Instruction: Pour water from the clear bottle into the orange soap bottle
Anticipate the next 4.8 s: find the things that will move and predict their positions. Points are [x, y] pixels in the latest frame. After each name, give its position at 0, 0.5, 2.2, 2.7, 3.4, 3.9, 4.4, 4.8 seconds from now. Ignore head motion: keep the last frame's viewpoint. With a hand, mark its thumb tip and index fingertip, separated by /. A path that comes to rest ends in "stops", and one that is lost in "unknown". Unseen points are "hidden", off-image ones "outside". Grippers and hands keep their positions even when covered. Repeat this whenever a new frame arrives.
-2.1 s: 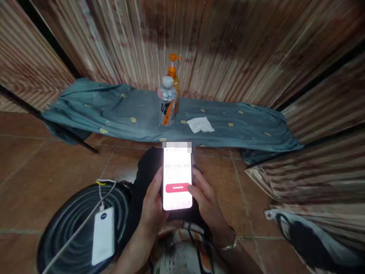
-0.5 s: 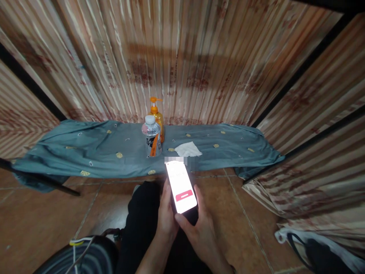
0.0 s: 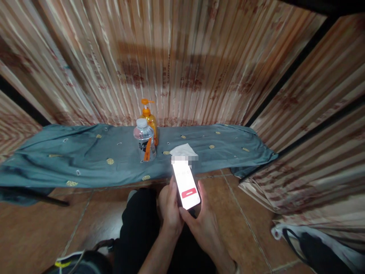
smartphone: [186, 184] [199, 177] [248, 145] [249, 143] [243, 140] stops
right hand: [179, 207]/[197, 181] [192, 199]/[204, 180] [244, 150]/[257, 149] [245, 146]/[256, 147] [181, 158]/[179, 152] [184, 151]/[179, 149] [178, 157]/[175, 158] [173, 152]/[172, 152]

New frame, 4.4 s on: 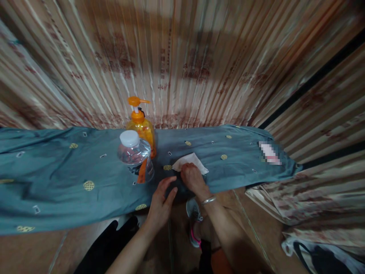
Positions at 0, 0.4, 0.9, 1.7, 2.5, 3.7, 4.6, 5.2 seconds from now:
white bottle cap: [129, 138] [129, 138] [129, 137] [126, 138] [127, 134] [124, 130] [203, 170] [212, 172]
white tissue: [192, 163] [188, 165] [173, 178] stops
left hand: [174, 186]/[177, 178] [169, 190]/[171, 175] [150, 169]/[112, 153] [147, 164]/[128, 148] stops
right hand: [182, 172]/[178, 172] [176, 166]/[175, 164] [119, 140]/[140, 135] [124, 146]/[127, 134] [136, 137]/[129, 136] [141, 138]/[134, 131] [201, 170]/[202, 165] [217, 166]/[218, 159]

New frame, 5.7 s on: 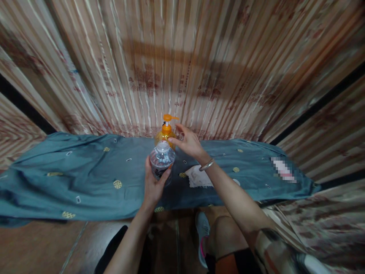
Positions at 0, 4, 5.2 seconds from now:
clear plastic water bottle: [162, 161] [171, 159] [171, 159]
orange soap bottle: [165, 139] [195, 163] [196, 162]
orange pump dispenser head: [167, 123] [210, 139] [212, 139]
left hand: [168, 168]/[150, 154] [202, 173]/[190, 162] [203, 172]/[191, 162]
right hand: [167, 140]/[171, 126] [196, 148]/[205, 142] [198, 148]/[203, 139]

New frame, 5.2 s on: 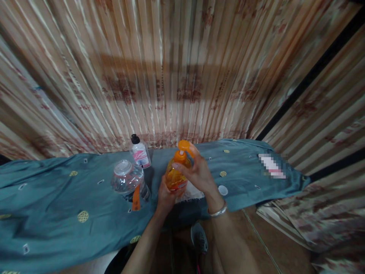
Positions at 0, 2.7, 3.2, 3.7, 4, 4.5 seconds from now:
orange pump dispenser head: [182, 151] [225, 94] [229, 93] [239, 97] [287, 79] [221, 132]
right hand: [170, 162]/[178, 149] [213, 103]/[212, 94] [217, 101]/[212, 95] [227, 103]/[227, 103] [278, 81]/[272, 90] [211, 136]/[212, 126]

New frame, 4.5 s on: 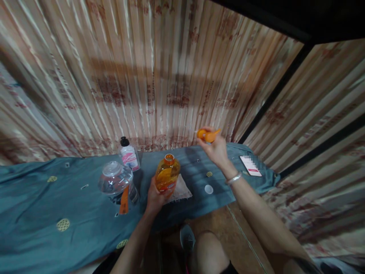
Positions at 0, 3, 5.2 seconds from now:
orange pump dispenser head: [206, 136] [186, 163] [186, 163]
left hand: [164, 178]/[161, 173] [135, 202]/[119, 195] unknown
right hand: [197, 139]/[199, 131] [163, 196]/[170, 182] [160, 195]/[168, 178]

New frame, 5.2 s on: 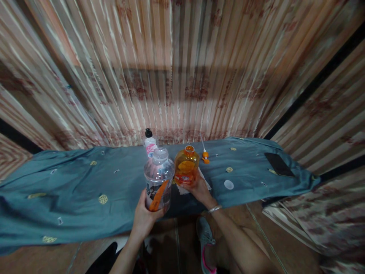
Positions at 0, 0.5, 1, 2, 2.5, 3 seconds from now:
clear plastic water bottle: hidden [159, 181] [156, 181] [152, 180] [151, 181] [150, 183]
right hand: [179, 184]/[186, 169] [194, 183]/[201, 180] [144, 205]/[157, 172] [167, 186]/[189, 153] [178, 179]/[186, 160] [179, 177]/[185, 165]

